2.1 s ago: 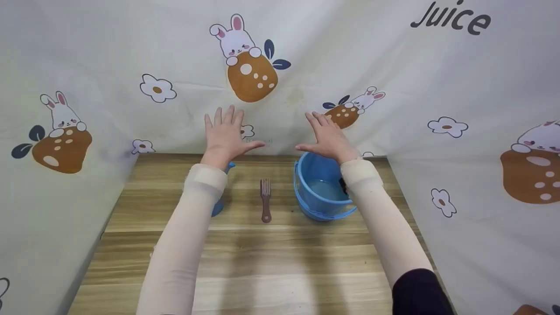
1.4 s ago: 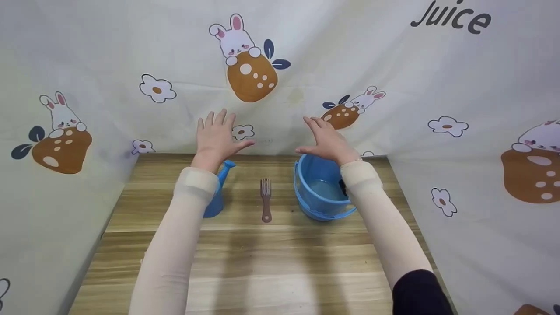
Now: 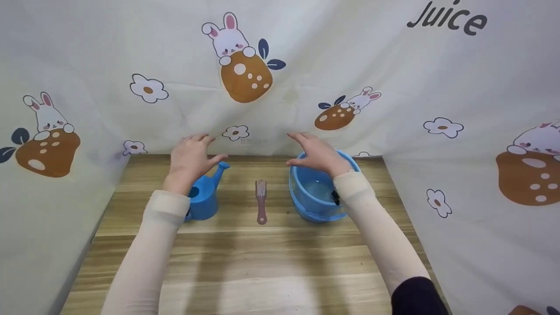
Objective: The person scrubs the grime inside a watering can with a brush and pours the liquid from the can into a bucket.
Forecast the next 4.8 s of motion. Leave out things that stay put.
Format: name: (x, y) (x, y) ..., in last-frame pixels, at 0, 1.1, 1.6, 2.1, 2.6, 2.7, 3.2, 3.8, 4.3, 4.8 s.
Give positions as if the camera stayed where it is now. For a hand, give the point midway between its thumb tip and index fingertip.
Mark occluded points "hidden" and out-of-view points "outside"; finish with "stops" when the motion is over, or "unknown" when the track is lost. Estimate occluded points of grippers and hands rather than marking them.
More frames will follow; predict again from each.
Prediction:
left hand: (217, 151) (194, 175) (187, 185) (182, 194) (179, 200) (178, 201) (179, 206) (180, 209) stops
right hand: (283, 151) (276, 165) (274, 169) (272, 175) (269, 179) (268, 180) (264, 185) (257, 192) (256, 200) (255, 209)

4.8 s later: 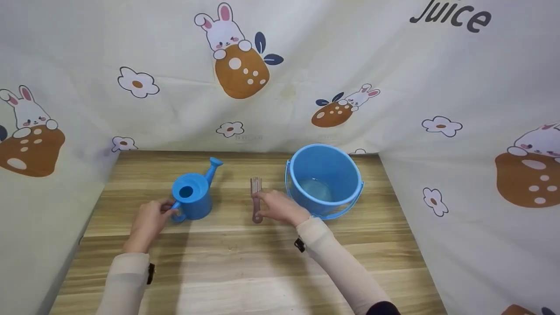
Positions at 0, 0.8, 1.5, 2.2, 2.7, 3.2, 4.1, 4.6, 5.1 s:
blue watering can: (193, 197) (193, 196) (193, 196) (193, 196) (193, 197) (192, 197) (197, 194) (212, 190) (218, 189)
left hand: (174, 211) (174, 210) (174, 210) (173, 210) (176, 213) (177, 214) (185, 209) (201, 210) (211, 212)
right hand: (251, 208) (253, 218) (256, 218) (257, 218) (259, 220) (260, 215) (265, 212) stops

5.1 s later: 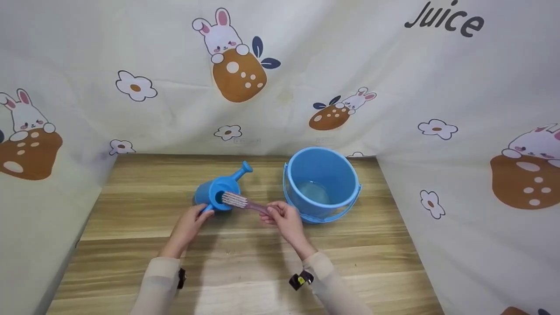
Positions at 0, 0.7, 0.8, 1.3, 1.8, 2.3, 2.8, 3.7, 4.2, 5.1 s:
mauve scrub brush with white bristles: (246, 204) (245, 195) (244, 194) (240, 191) (238, 188) stops
right hand: (263, 210) (256, 193) (253, 192) (249, 191) (244, 186) (236, 180) stops

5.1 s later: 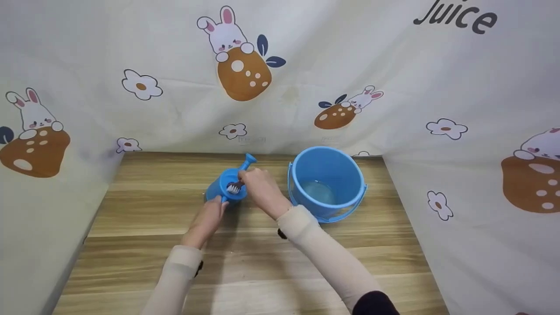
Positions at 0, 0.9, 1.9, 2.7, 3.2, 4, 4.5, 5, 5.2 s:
right hand: (240, 181) (240, 183) (241, 193) (239, 195) (241, 195) (242, 190) (236, 194) stops

